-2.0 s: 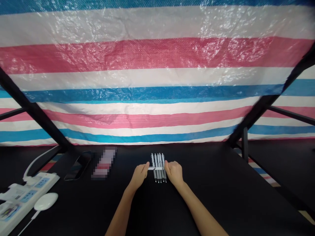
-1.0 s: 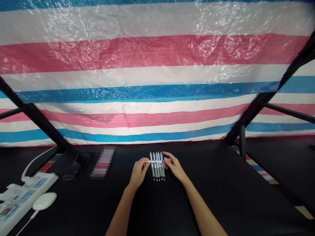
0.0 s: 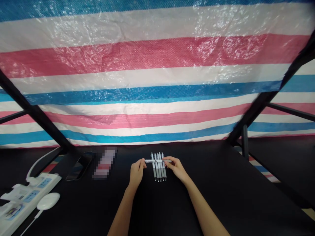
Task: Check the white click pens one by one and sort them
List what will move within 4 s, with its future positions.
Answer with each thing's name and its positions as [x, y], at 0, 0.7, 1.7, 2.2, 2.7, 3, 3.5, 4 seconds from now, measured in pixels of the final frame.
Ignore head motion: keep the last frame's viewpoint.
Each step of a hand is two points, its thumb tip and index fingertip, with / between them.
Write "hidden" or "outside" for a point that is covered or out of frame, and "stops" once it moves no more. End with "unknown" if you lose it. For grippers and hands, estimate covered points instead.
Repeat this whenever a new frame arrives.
white click pen with grey grip: [157, 161] [158, 160] [157, 162] [151, 157] [152, 159] [152, 158] [154, 161] [155, 161]
left hand: [144, 159]/[146, 166] [145, 159]/[146, 163] [143, 157]/[142, 167] [133, 155]/[132, 166] [135, 155]/[134, 166] [134, 155]/[134, 166] [137, 156]/[136, 167] [138, 156]/[138, 167]
right hand: [164, 161]/[162, 160] [166, 159]/[163, 159] [165, 162]/[162, 161] [171, 157]/[170, 157] [168, 159]/[168, 158] [169, 158]/[168, 158] [163, 164]/[163, 161] [162, 161]/[162, 162]

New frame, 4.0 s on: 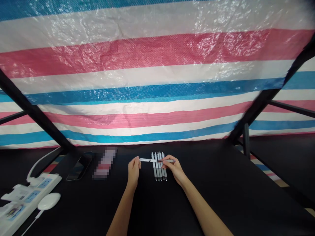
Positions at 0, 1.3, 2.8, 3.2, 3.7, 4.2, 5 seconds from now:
left hand: [138, 155]/[138, 167] [137, 155]/[136, 166] [145, 157]/[144, 168] stops
right hand: [162, 160]/[163, 161] [169, 157]/[170, 159] [164, 157]/[165, 166] [166, 159]/[166, 156] [166, 158]/[165, 156] [167, 158]/[165, 156] [168, 156]/[167, 164]

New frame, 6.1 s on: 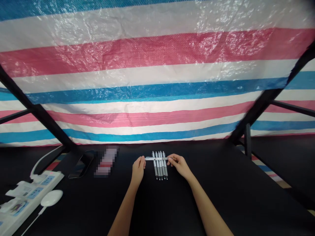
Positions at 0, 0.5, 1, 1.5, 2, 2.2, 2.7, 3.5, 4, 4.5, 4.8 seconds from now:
white click pen with grey grip: [158, 159] [158, 160] [160, 158] [156, 159] [153, 160] [154, 160] [153, 160] [144, 154] [138, 163] [136, 166] [139, 164]
left hand: [143, 156]/[143, 166] [145, 156]/[144, 167] [147, 157]/[148, 166] [143, 155]/[152, 158] [138, 154]/[145, 157] [139, 153]/[145, 157] [138, 153]/[144, 157] [130, 154]/[138, 152] [130, 153]/[133, 154] [140, 156]/[134, 153] [140, 161]/[139, 153]
right hand: [168, 158]/[167, 160] [169, 155]/[171, 166] [172, 152]/[171, 162] [168, 154]/[168, 166] [180, 149]/[172, 152] [182, 148]/[176, 152] [182, 148]/[177, 152] [181, 148]/[177, 152] [180, 150]/[177, 152] [177, 150]/[175, 154] [169, 155]/[168, 160]

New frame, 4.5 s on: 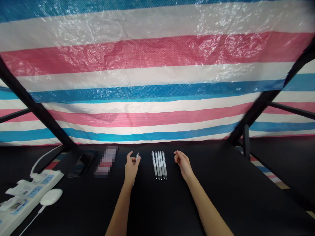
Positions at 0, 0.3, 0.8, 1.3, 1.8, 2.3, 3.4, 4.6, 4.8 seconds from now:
white click pen with grey grip: [155, 165] [155, 165] [155, 165] [154, 164] [157, 157] [158, 160] [158, 164] [161, 159] [162, 159]
left hand: [140, 156]/[134, 152] [140, 161]/[139, 152] [140, 160]/[141, 157] [141, 159]/[141, 155] [146, 158]/[146, 153] [150, 161]/[151, 156] [149, 158]/[142, 168] [148, 159]/[151, 161] [148, 160]/[150, 162]
right hand: [177, 150]/[174, 154] [169, 155]/[168, 160] [154, 170]/[158, 171] [153, 169]/[156, 170] [166, 155]/[165, 158] [168, 153]/[169, 164] [168, 158]/[173, 170] [172, 152]/[176, 164] [172, 152]/[177, 164]

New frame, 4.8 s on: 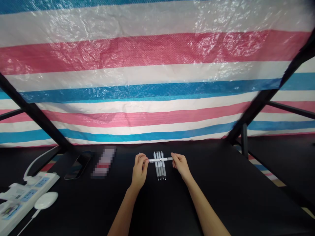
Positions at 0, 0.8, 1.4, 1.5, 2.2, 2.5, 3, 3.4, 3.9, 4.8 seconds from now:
white click pen with grey grip: [160, 159] [161, 158] [159, 159] [159, 160] [160, 159] [158, 159] [153, 156] [152, 156] [153, 157] [156, 161]
left hand: [146, 160]/[149, 162] [147, 160]/[149, 161] [146, 159]/[148, 164] [145, 159]/[147, 166] [146, 160]/[149, 162] [145, 159]/[147, 165] [134, 155]/[136, 164] [133, 155]/[134, 164] [136, 155]/[136, 165] [142, 156]/[142, 166]
right hand: [171, 152]/[175, 164] [172, 152]/[176, 163] [170, 152]/[175, 164] [170, 152]/[174, 164] [171, 151]/[175, 163] [169, 153]/[171, 162] [168, 158]/[169, 157] [170, 157]/[171, 156] [168, 158]/[169, 157] [165, 155]/[162, 158]

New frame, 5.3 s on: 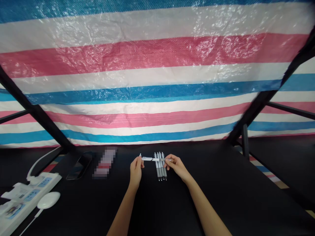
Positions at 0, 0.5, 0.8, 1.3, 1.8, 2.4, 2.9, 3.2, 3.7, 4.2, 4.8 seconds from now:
left hand: [140, 156]/[142, 166] [139, 156]/[140, 166] [140, 155]/[141, 166] [140, 156]/[141, 166] [142, 156]/[143, 166] [142, 157]/[144, 166] [151, 161]/[145, 161] [150, 160]/[144, 166] [148, 158]/[144, 152] [146, 157]/[142, 155] [143, 156]/[140, 156]
right hand: [165, 159]/[166, 162] [167, 158]/[166, 162] [166, 160]/[165, 156] [165, 161]/[165, 157] [168, 155]/[171, 167] [168, 155]/[171, 167] [166, 157]/[167, 166] [166, 156]/[168, 166] [164, 158]/[165, 164] [165, 157]/[164, 163] [170, 153]/[168, 159]

